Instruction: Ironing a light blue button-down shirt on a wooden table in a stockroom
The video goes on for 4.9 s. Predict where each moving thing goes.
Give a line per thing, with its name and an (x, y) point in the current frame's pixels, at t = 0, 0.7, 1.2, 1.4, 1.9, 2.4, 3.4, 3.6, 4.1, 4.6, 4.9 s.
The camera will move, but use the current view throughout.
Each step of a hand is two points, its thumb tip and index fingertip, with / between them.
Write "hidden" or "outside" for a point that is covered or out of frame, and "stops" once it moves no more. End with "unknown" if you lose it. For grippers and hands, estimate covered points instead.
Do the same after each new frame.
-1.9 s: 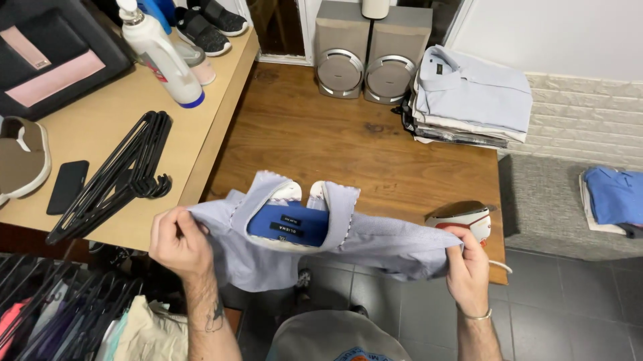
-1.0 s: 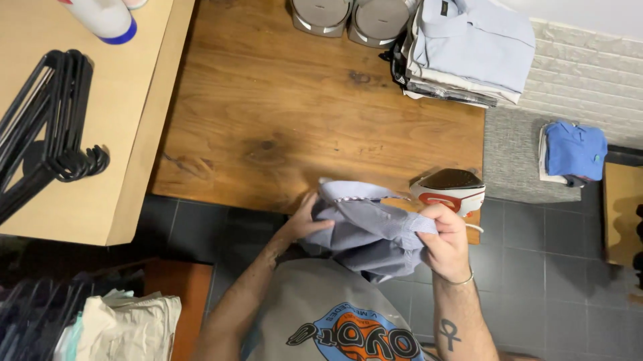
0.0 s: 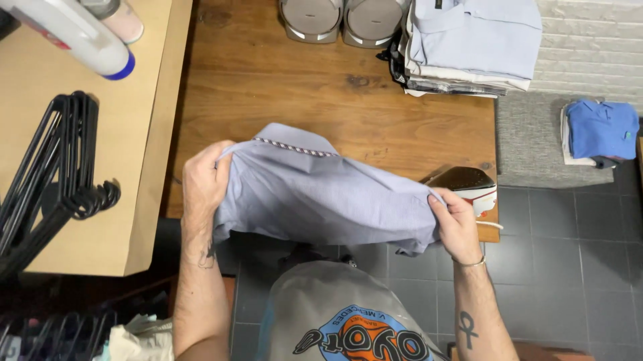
light blue button-down shirt: (327, 199) (310, 128) (304, 115) (304, 118) (305, 94) (323, 117) (334, 136) (334, 136) (317, 136) (304, 137) (293, 125)
left hand: (229, 151)/(236, 144) (292, 89)/(291, 73) (352, 191)/(364, 189) (345, 197)/(363, 189) (356, 199)/(351, 192) (391, 202)/(376, 194) (380, 201)/(374, 208) (329, 200)/(330, 207) (238, 190)/(218, 181) (202, 147)/(200, 153) (216, 129)/(198, 112)
right hand: (432, 194)/(420, 192) (383, 161)/(393, 156) (377, 237)/(392, 213) (381, 238)/(389, 217) (505, 123)/(502, 136) (531, 145)/(536, 145) (523, 162)/(529, 161) (514, 202)/(508, 195) (459, 255)/(452, 254) (402, 250)/(398, 250) (401, 237)/(400, 241)

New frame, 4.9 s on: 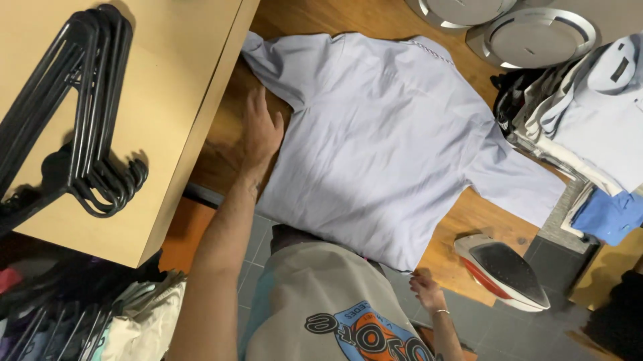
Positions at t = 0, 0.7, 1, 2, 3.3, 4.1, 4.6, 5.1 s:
left hand: (277, 113)/(263, 85) (259, 193)/(256, 196) (257, 200)/(254, 196) (251, 193)/(250, 191) (403, 58)/(409, 42) (357, 115)/(358, 83) (340, 115)/(335, 85) (377, 193)/(394, 176)
right hand: (413, 281)/(409, 281) (409, 267)/(411, 266) (401, 272)/(404, 265) (408, 279)/(416, 271) (447, 98)/(449, 91) (428, 186)/(452, 176) (402, 278)/(413, 262) (474, 297)/(502, 307)

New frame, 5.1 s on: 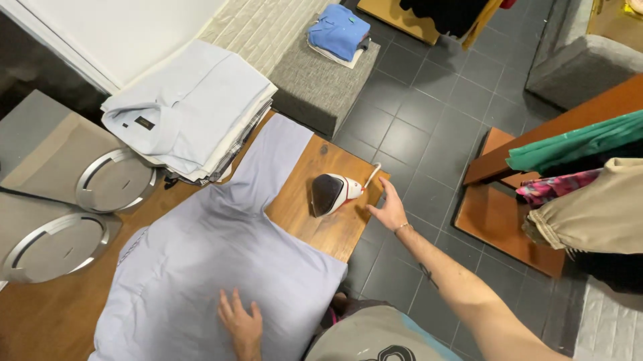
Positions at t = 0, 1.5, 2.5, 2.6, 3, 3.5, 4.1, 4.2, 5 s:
red and white clothes iron: (334, 194) (213, 255) (200, 243) (211, 240) (210, 227) (217, 227) (234, 265) (247, 261) (270, 269)
left hand: (253, 302)/(234, 288) (192, 275)/(179, 258) (195, 268)/(170, 255) (198, 269)/(172, 255) (188, 272)/(172, 252) (180, 271)/(177, 250) (197, 270)/(183, 249) stops
right hand: (366, 207)/(380, 178) (199, 254)/(206, 235) (188, 240)/(195, 221) (198, 236)/(207, 219) (198, 217)/(209, 202) (206, 220)/(216, 204) (230, 265)/(233, 243) (242, 262)/(248, 241) (267, 273)/(268, 251)

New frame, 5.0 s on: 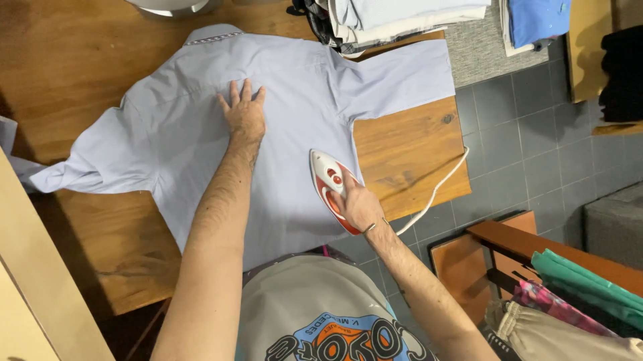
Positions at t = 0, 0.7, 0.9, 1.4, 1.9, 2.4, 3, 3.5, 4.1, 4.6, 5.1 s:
light blue button-down shirt: (251, 152) (251, 152) (251, 152) (251, 152) (251, 152) (251, 152) (251, 152) (243, 149) (239, 141) (250, 142) (239, 138)
red and white clothes iron: (337, 191) (322, 184) (311, 171) (287, 136) (288, 164) (347, 235) (354, 228) (347, 237) (357, 230) (361, 220) (362, 222)
left hand: (261, 125)/(262, 90) (264, 157)/(250, 134) (260, 156)/(248, 134) (255, 155)/(244, 134) (249, 154)/(242, 135) (260, 161)/(244, 139) (294, 228)/(280, 210) (359, 147)/(354, 150) (350, 134)/(344, 137) (358, 150)/(359, 139) (351, 158)/(351, 154)
right hand: (332, 192)/(343, 171) (314, 187)/(321, 161) (307, 170)/(314, 148) (280, 129)/(291, 110) (282, 161)/(291, 139) (339, 252)/(333, 229) (351, 228)/(361, 211) (332, 246)/(340, 223) (341, 238)/(350, 216) (345, 226)/(357, 207) (347, 227)/(358, 208)

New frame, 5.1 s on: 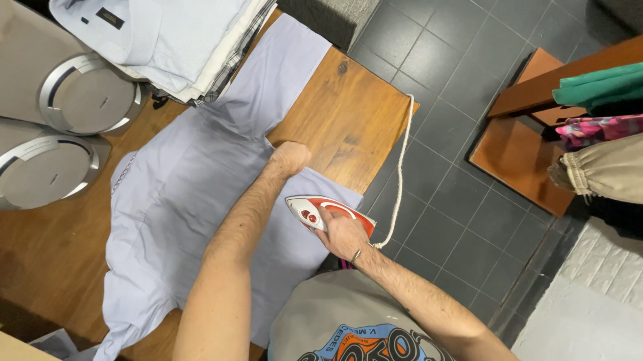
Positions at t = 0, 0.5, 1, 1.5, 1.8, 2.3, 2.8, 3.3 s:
red and white clothes iron: (330, 218) (325, 219) (322, 207) (305, 188) (309, 197) (339, 218) (335, 225) (282, 215)
left hand: (305, 164)/(302, 161) (304, 170)/(306, 162) (311, 155)/(312, 154) (266, 161)/(275, 146) (259, 165)/(271, 141) (272, 168)/(267, 139) (267, 232)/(246, 217) (284, 272)/(243, 256)
right hand: (318, 232)/(320, 209) (313, 235)/(316, 211) (309, 218)/(318, 196) (294, 191)/(306, 175) (299, 203)/(310, 183) (334, 225)/(343, 202) (329, 228)/(334, 202) (272, 216)/(273, 194)

